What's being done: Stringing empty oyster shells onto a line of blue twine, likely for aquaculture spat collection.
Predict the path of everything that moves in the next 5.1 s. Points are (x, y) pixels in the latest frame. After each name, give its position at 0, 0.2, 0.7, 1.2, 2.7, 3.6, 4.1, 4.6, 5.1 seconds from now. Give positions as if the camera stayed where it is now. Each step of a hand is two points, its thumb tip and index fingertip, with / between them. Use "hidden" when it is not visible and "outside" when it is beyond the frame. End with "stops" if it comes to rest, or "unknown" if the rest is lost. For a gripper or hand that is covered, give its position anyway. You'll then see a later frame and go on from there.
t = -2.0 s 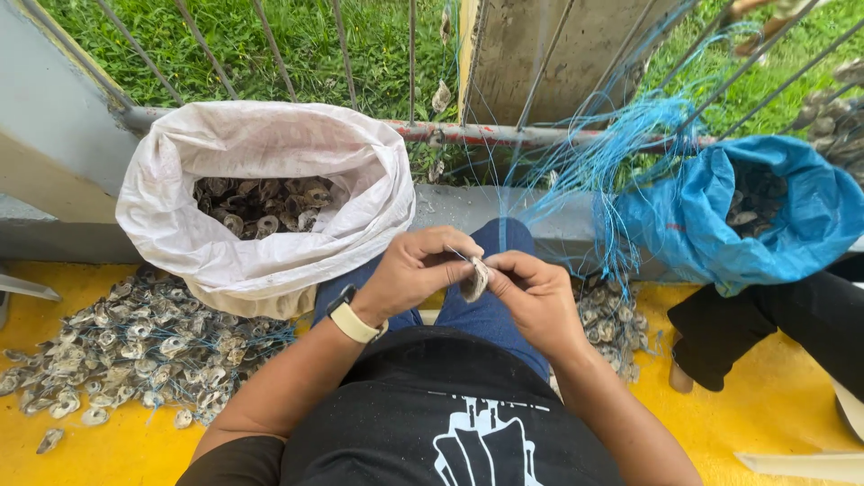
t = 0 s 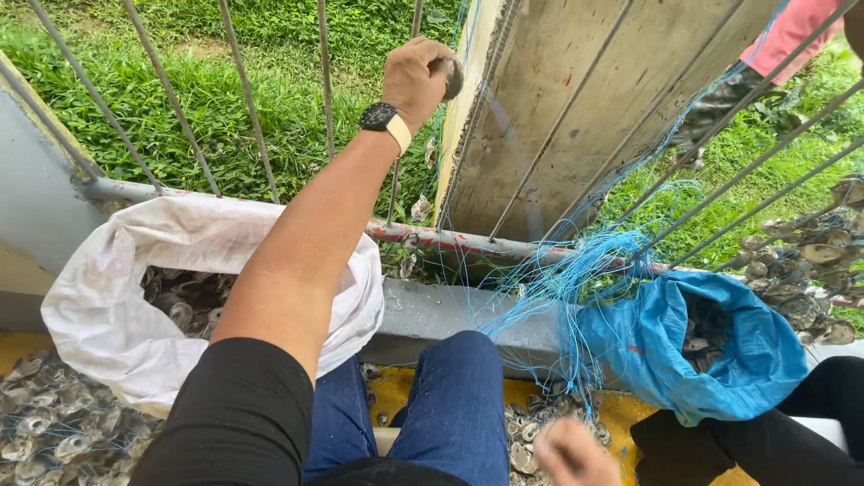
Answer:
flat pale oyster shell: hidden hidden hidden hidden hidden hidden (346, 348) (408, 375) (415, 376)
strand of blue twine: (531, 209) (646, 56) (475, 38) (465, 138) (496, 304) (496, 357) (439, 345) (448, 331) (445, 332)
left hand: (444, 58)/(450, 54) (453, 59)/(454, 52) (466, 62)/(462, 47) (459, 64)/(454, 48) (397, 171)/(397, 156) (192, 318)/(193, 316) (333, 344)/(338, 336) (401, 383)/(416, 374) (408, 382)/(421, 374)
right hand: (545, 422)/(548, 418) (548, 233)/(549, 231) (472, 2)/(472, 5) (466, 227)/(470, 220) (604, 476)/(599, 453) (600, 457)/(594, 438) (440, 422)/(440, 406) (439, 405)/(440, 391) (441, 399)/(441, 386)

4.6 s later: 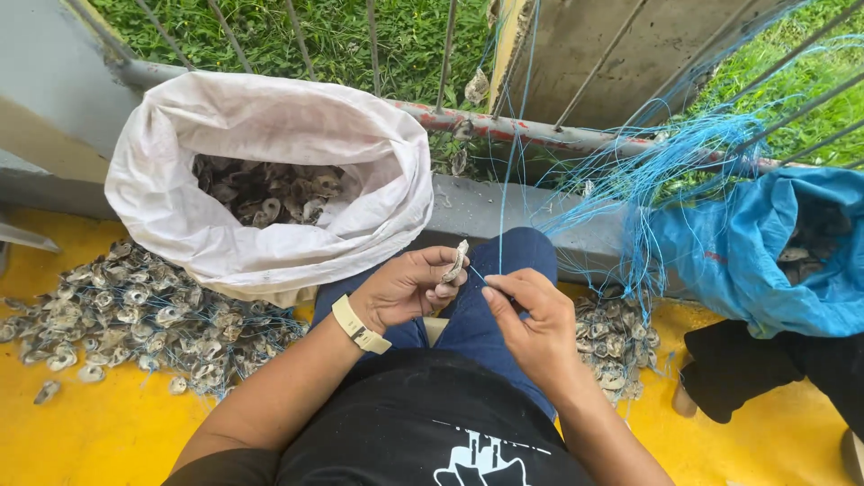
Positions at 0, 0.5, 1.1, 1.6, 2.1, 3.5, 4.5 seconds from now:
flat pale oyster shell: (456, 262) (464, 264) (482, 288) (483, 265) (499, 126) (515, 42) (517, 11)
strand of blue twine: (502, 216) (499, 217) (518, 217) (483, 205) (525, 238) (549, 139) outside
left hand: (448, 269)/(464, 261) (455, 269)/(470, 262) (475, 284)/(476, 279) (479, 255)/(501, 245) (496, 116)/(515, 101) (511, 34)/(525, 16) (524, 37)/(526, 18)
right hand: (488, 292)/(490, 278) (490, 286)/(491, 273) (489, 284)/(494, 262) (553, 321)/(551, 311) (807, 256)/(791, 243) (579, 299)/(581, 299) outside

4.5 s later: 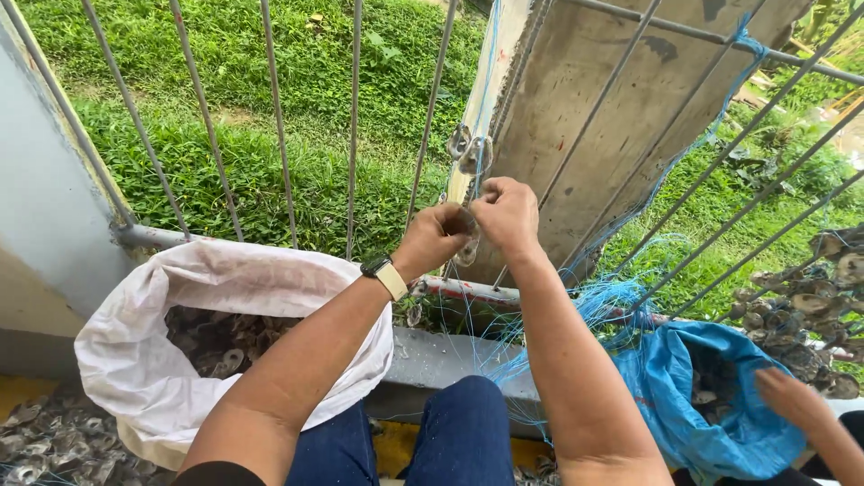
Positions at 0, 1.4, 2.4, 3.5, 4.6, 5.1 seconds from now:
beige ridged oyster shell: hidden hidden hidden (269, 359) (417, 393) (425, 436)
strand of blue twine: (478, 189) (462, 377) (494, 284) (435, 350) (457, 358) (440, 363)
left hand: (468, 237)/(468, 226) (451, 219)/(447, 216) (214, 346)/(217, 347) (252, 359)/(254, 353) (390, 402)/(401, 394) (418, 432)/(427, 399)
right hand: (480, 204)/(485, 189) outside (510, 431)/(511, 420) (443, 443)/(440, 430) (431, 435)/(432, 425) (438, 436)/(438, 426)

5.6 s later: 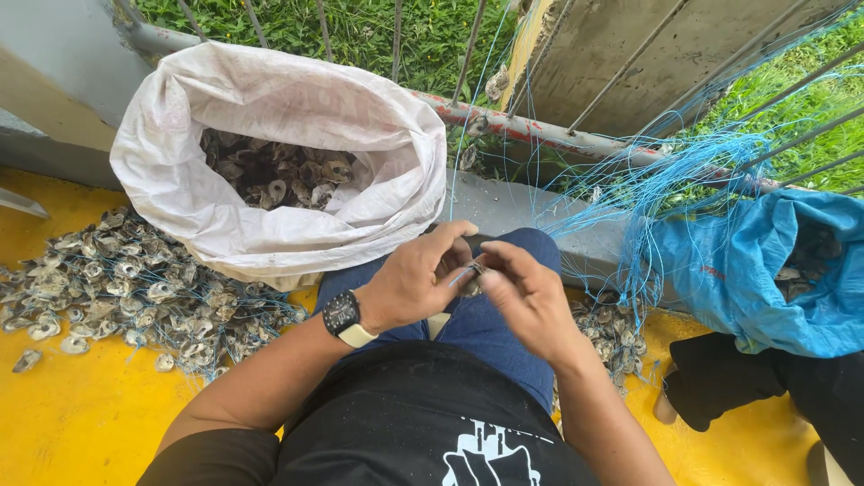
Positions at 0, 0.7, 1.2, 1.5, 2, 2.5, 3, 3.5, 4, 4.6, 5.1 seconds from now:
beige ridged oyster shell: (471, 277) (479, 225) (501, 174) (507, 167) (508, 158) (516, 178) (519, 181) (512, 174) (531, 178) (494, 136) (498, 120)
strand of blue twine: (454, 189) (502, 289) (503, 265) (505, 261) (506, 258) (541, 171) (510, 135) (529, 214) (506, 251) (512, 256) (507, 185)
left hand: (470, 279)/(474, 230) (476, 235)/(487, 221) (486, 175)/(496, 162) (490, 165)/(499, 152) (493, 157)/(502, 142) (504, 165)/(513, 148) (508, 170)/(506, 154) (499, 162)/(498, 140) (517, 175)/(529, 156) (497, 127)/(488, 113) (316, 145)/(311, 130)
right hand: (483, 284)/(481, 253) (549, 325)/(540, 327) (514, 352)/(513, 351) (513, 359)/(513, 360) (514, 366)/(515, 369) (578, 183)/(579, 182) (522, 116)/(526, 106) (539, 237)/(535, 226) (501, 310)/(494, 292) (511, 316)/(516, 296) (518, 223)/(508, 208)

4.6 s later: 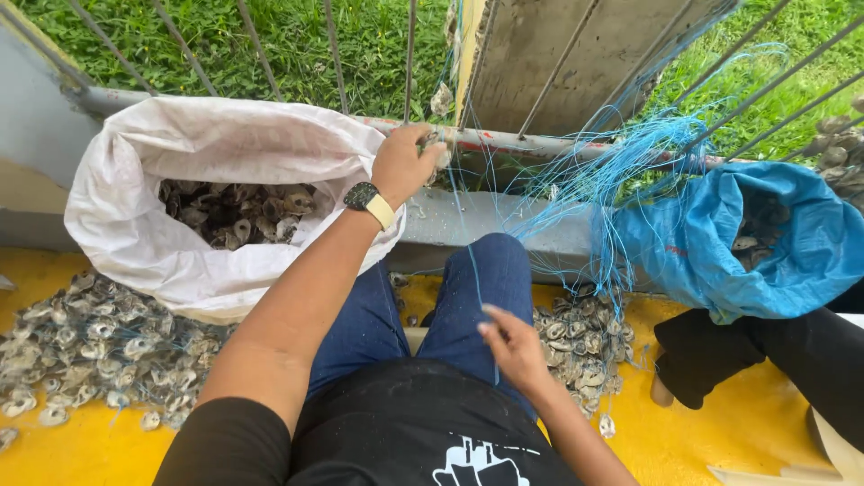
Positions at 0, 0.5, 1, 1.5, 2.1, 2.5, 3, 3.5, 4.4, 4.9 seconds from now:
beige ridged oyster shell: (437, 151) (437, 135) (437, 118) stops
small white oyster shell: hidden hidden hidden (258, 218) (419, 256) (415, 259) (442, 280) (442, 295) (449, 271) (452, 270)
strand of blue twine: (474, 263) (456, 196) (435, 186) (433, 199) (443, 222) (467, 220) (445, 217) (449, 216) (441, 297) (441, 294)
left hand: (439, 141)/(429, 129) (263, 183)/(256, 168) (234, 226)/(235, 216) (218, 215)/(217, 211) (392, 252)/(407, 238) (399, 255)/(412, 240) (426, 278)/(427, 247) (434, 292)/(434, 238) (429, 261)/(436, 250) (431, 258)/(437, 248)
right hand: (482, 322)/(485, 302) (472, 232)/(461, 218) (441, 263)/(441, 256) (439, 267)/(439, 258) (441, 289)/(439, 279) (453, 289)/(451, 279) (447, 290)/(444, 262) (434, 293)/(433, 277) (443, 337)/(443, 337) (445, 337)/(445, 339)

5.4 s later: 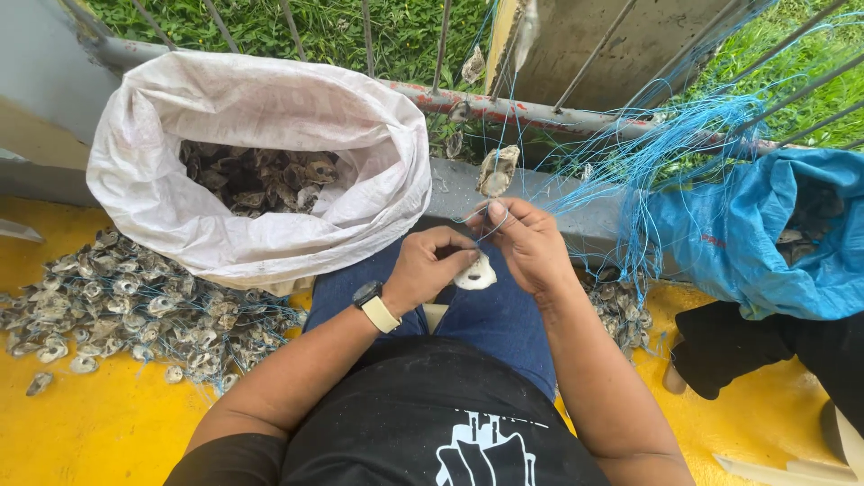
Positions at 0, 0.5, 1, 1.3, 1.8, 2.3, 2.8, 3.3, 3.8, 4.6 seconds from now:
small white oyster shell: (474, 271) (471, 259) (480, 261) (482, 248) (473, 215) stops
chunky cream oyster shell: hidden hidden hidden hidden hidden hidden (402, 226) (413, 231) (420, 228) (434, 233)
strand of blue twine: (483, 232) (480, 233) (472, 294) (467, 280) (497, 210) (445, 209) (464, 226) (489, 240) (482, 239) (496, 235)
left hand: (473, 258)/(475, 254) (469, 248)/(469, 242) (476, 249)/(477, 241) (467, 231)/(467, 233) (256, 170)/(256, 166) (250, 163)/(247, 162) (380, 230)/(391, 218) (395, 241)/(405, 224) (404, 243)/(412, 228) (415, 262)/(426, 243)
right hand: (498, 208)/(485, 210) (486, 281)/(485, 271) (474, 314)/(468, 309) (474, 313)/(472, 307) (506, 244)/(499, 231) (455, 246)/(454, 232) (449, 265)/(447, 258) (471, 276)/(469, 270) (470, 278)/(468, 269) (487, 275)/(483, 263)

